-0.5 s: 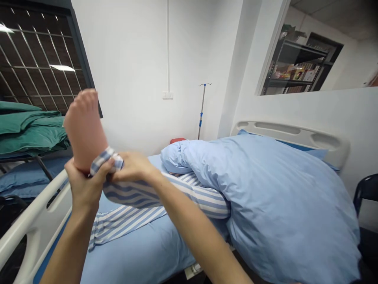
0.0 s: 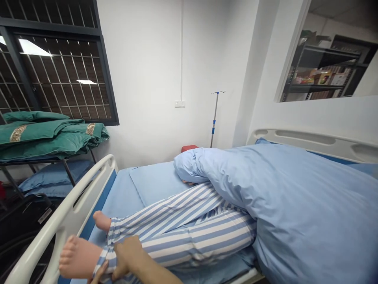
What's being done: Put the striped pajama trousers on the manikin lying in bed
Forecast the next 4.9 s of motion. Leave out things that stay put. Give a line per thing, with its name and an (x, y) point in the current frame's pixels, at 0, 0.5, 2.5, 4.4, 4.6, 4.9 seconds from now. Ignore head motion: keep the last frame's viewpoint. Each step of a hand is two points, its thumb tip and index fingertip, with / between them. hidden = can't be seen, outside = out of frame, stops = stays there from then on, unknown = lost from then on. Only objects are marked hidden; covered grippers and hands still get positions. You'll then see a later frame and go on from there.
manikin leg in striped pajamas: (176, 246) (174, 247) (182, 255) (175, 255) (174, 260) (193, 233)
manikin leg in striped pajamas: (162, 213) (162, 213) (162, 213) (162, 213) (162, 213) (172, 212)
right hand: (114, 276)/(116, 253) (115, 277)/(116, 254) outside/(123, 269) (186, 227)/(184, 226) (191, 228)/(189, 226) (180, 224)/(179, 220)

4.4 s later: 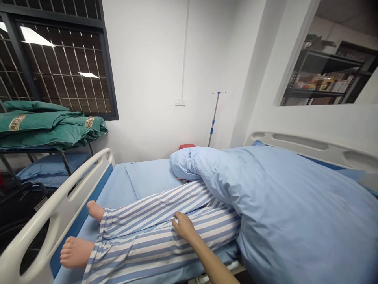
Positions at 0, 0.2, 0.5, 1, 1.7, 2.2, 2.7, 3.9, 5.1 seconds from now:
manikin leg in striped pajamas: (162, 245) (161, 248) (181, 225) stops
manikin leg in striped pajamas: (154, 209) (154, 209) (157, 207) (157, 207) (160, 191) (165, 184) (174, 169) (161, 188) (173, 171)
right hand: (175, 219)/(173, 219) (179, 220)/(178, 219) (170, 217)/(169, 213) (159, 219)/(160, 220) (157, 221)/(158, 220) unknown

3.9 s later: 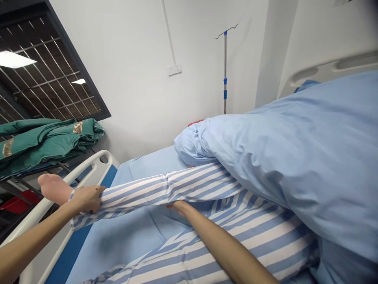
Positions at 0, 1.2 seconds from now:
manikin leg in striped pajamas: (157, 192) (172, 162)
left hand: (92, 206)/(102, 194) (156, 211)/(154, 202)
right hand: (165, 198)/(163, 197) (177, 179)/(173, 182)

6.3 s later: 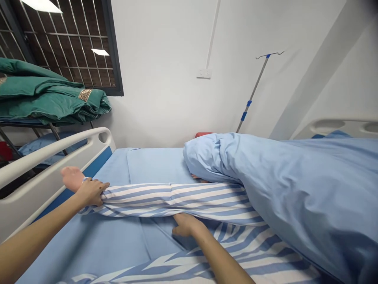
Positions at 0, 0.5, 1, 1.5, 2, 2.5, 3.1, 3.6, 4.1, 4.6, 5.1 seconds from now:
manikin leg in striped pajamas: (186, 270) (186, 270) (186, 270) (186, 270) (186, 270) (186, 270) (186, 270) (186, 270) (186, 270) outside (165, 283)
manikin leg in striped pajamas: (167, 200) (164, 203) (162, 206) (163, 206) (161, 207) (152, 207) (147, 208) (144, 206) (140, 233) stops
left hand: (99, 199)/(107, 187) (101, 212)/(107, 199) (125, 202)/(129, 191) (125, 196)/(127, 196) (121, 198)/(122, 198) (121, 198)/(122, 200) (121, 198)/(121, 201) (121, 199)/(122, 199) (116, 217)/(119, 203) outside outside
right hand: (175, 232)/(170, 214) (173, 230)/(167, 219) (170, 224)/(167, 226) (170, 228)/(165, 228) (171, 206)/(168, 207) (156, 195)/(156, 195) (156, 191)/(155, 191) (153, 203)/(152, 195) (186, 276)/(183, 265) outside outside

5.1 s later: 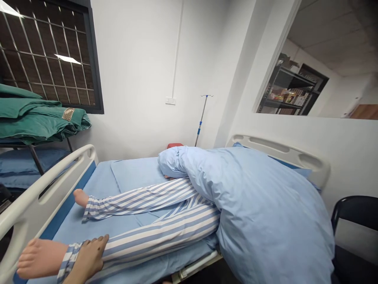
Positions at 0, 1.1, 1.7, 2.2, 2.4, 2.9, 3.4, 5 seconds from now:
manikin leg in striped pajamas: (151, 239) (165, 210) (172, 209) (171, 210) (165, 213) (150, 238) stops
left hand: (95, 256)/(109, 238) (112, 247)/(120, 229) (134, 242)/(137, 234) (129, 243)/(133, 233) (114, 241)/(122, 227) (83, 262)/(102, 241) (84, 262)/(102, 240) (82, 267)/(98, 246)
right hand: (94, 253)/(87, 260) (188, 224)/(180, 220) (183, 222)/(180, 216) (182, 222)/(182, 220) (180, 225)/(181, 225) (164, 243)/(162, 243) (169, 242)/(167, 241) (165, 241)/(162, 243)

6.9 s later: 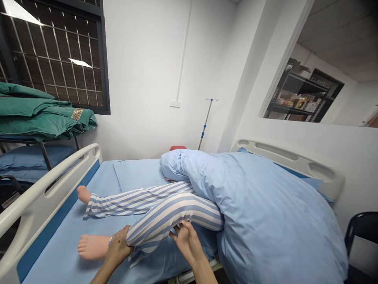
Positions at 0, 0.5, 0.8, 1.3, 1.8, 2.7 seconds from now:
manikin leg in striped pajamas: (171, 211) (154, 221) (146, 229) (145, 233) (143, 236) (141, 242)
left hand: (129, 244)/(133, 234) (91, 236)/(106, 221) (79, 243)/(96, 227) (76, 249)/(92, 234) (76, 253)/(92, 237) (80, 257)/(93, 241)
right hand: (184, 221)/(181, 216) (173, 232)/(173, 231) (165, 239)/(164, 240) (163, 242)/(162, 243) (162, 245)/(159, 245) (159, 254)/(161, 258)

